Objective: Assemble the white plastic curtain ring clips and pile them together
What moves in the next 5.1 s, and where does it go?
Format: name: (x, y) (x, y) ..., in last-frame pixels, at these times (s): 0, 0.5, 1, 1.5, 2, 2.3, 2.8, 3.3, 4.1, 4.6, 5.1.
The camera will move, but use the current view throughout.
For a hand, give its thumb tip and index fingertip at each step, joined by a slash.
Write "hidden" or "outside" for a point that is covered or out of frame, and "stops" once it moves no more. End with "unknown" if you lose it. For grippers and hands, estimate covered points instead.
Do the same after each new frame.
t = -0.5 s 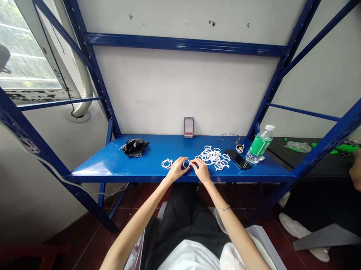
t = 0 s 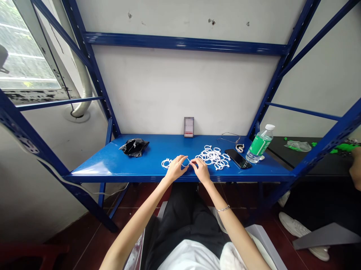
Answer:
white plastic curtain ring clip: (186, 162) (186, 161) (186, 162) (185, 164) (185, 164) (185, 164) (194, 156) (199, 160) hidden hidden hidden
white plastic curtain ring clip: (165, 164) (165, 164) (165, 164) (165, 164) (165, 164) (165, 164) (165, 164) (168, 163) (173, 160) (185, 164) (184, 163)
left hand: (188, 165)/(189, 156) (189, 164)/(187, 157) (189, 165)/(186, 160) (189, 166)/(185, 162) (189, 166)/(184, 163) (188, 166)/(185, 163) (185, 164)/(184, 155) (170, 168)/(169, 163) (175, 163)/(174, 163) (186, 161)/(186, 166) (188, 164)/(189, 160)
right hand: (191, 162)/(190, 163) (192, 161)/(191, 163) (192, 162)/(192, 165) (193, 162)/(192, 166) (192, 162)/(192, 166) (192, 162)/(192, 166) (197, 159)/(196, 161) (201, 160)/(200, 159) (199, 160)/(197, 160) (191, 164)/(188, 161) (190, 164)/(187, 163)

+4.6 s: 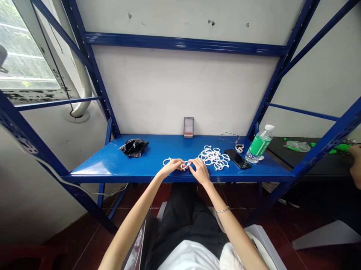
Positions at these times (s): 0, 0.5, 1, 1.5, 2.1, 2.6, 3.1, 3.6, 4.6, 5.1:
white plastic curtain ring clip: (184, 164) (184, 164) (185, 165) (189, 168) (188, 168) (188, 165) (188, 167) (188, 167) (206, 163) hidden
white plastic curtain ring clip: (166, 162) (166, 162) (166, 162) (166, 162) (166, 162) (166, 162) (166, 162) (166, 162) (173, 161) (176, 161)
left hand: (185, 161)/(186, 167) (187, 164)/(188, 160) (189, 169)/(188, 161) (192, 173)/(191, 163) (192, 173)/(191, 164) (192, 171)/(190, 162) (192, 171)/(190, 163) (192, 172)/(190, 164) (180, 164)/(179, 160) (177, 164)/(176, 166)
right hand: (190, 164)/(187, 161) (190, 164)/(187, 163) (192, 165)/(189, 163) (196, 169)/(192, 167) (196, 169)/(193, 167) (195, 167)/(193, 166) (195, 166)/(193, 167) (195, 166)/(193, 169) (205, 161)/(203, 162) (208, 163)/(207, 160)

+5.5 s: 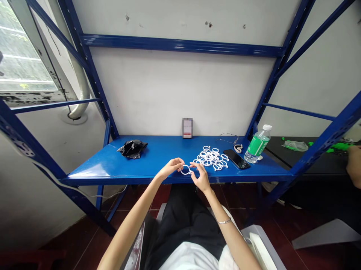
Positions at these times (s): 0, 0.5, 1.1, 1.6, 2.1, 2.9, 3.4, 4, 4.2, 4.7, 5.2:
white plastic curtain ring clip: (185, 170) (186, 167) (189, 167) (188, 166) (187, 167) (188, 167) (188, 169) (188, 167) (188, 167) (184, 166) (193, 161)
left hand: (186, 163)/(185, 165) (186, 162)/(186, 163) (189, 164)/(185, 173) (193, 172)/(191, 165) (192, 172)/(189, 163) (192, 173)/(189, 165) (193, 174)/(189, 167) (192, 172)/(189, 164) (192, 172)/(189, 162) (189, 169)/(185, 163) (198, 164)/(194, 155)
right hand: (194, 171)/(190, 164) (192, 168)/(191, 168) (194, 167)/(192, 165) (193, 167)/(192, 166) (194, 167)/(192, 165) (194, 168)/(194, 169) (195, 168)/(194, 171) (195, 168)/(194, 168) (195, 168)/(194, 168) (199, 163)/(196, 161) (212, 157)/(211, 158)

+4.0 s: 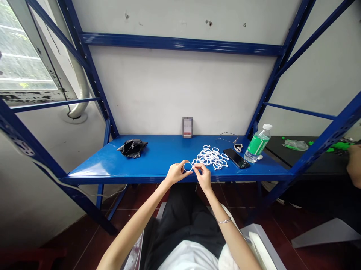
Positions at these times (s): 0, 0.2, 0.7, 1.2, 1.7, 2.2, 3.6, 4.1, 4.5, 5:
white plastic curtain ring clip: (188, 167) (188, 167) (184, 166) (193, 160) hidden hidden hidden hidden hidden hidden
white plastic curtain ring clip: hidden hidden hidden hidden (191, 166) (192, 167) (169, 158) (165, 155) stops
white plastic curtain ring clip: hidden hidden hidden hidden hidden hidden hidden hidden (193, 161) (190, 169)
left hand: (192, 171)/(189, 163) (192, 171)/(189, 161) (189, 168)/(185, 162) (198, 163)/(194, 154) (194, 169)/(194, 164) (193, 165)/(188, 174) (169, 158)/(170, 160) (168, 159)/(169, 155) (184, 164)/(187, 161) (189, 165)/(189, 167)
right hand: (194, 167)/(194, 167) (194, 167)/(194, 167) (199, 162)/(196, 160) (212, 156)/(211, 158) (193, 165)/(193, 167) (191, 158)/(189, 162) (187, 161)/(184, 159) (194, 160)/(191, 160) (196, 161)/(190, 161) (193, 166)/(187, 166)

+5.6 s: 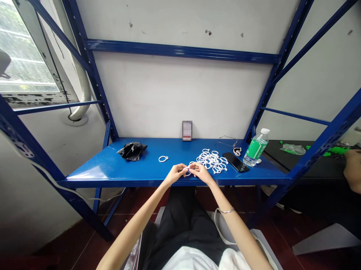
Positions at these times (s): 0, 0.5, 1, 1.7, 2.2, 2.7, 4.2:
white plastic curtain ring clip: (188, 172) (187, 173) (188, 172) (189, 171) (187, 167) (164, 157) (161, 161)
left hand: (189, 169)/(189, 170) (189, 167)/(186, 177) (189, 165)/(190, 179) (189, 165)/(184, 177) (186, 164)/(182, 172) (167, 157)/(167, 161) (189, 169)/(189, 174)
right hand: (189, 170)/(189, 168) (188, 170)/(189, 174) (189, 168)/(193, 175) (189, 166)/(197, 174) (191, 163)/(189, 168) (188, 167)/(184, 166) (189, 166)/(187, 166)

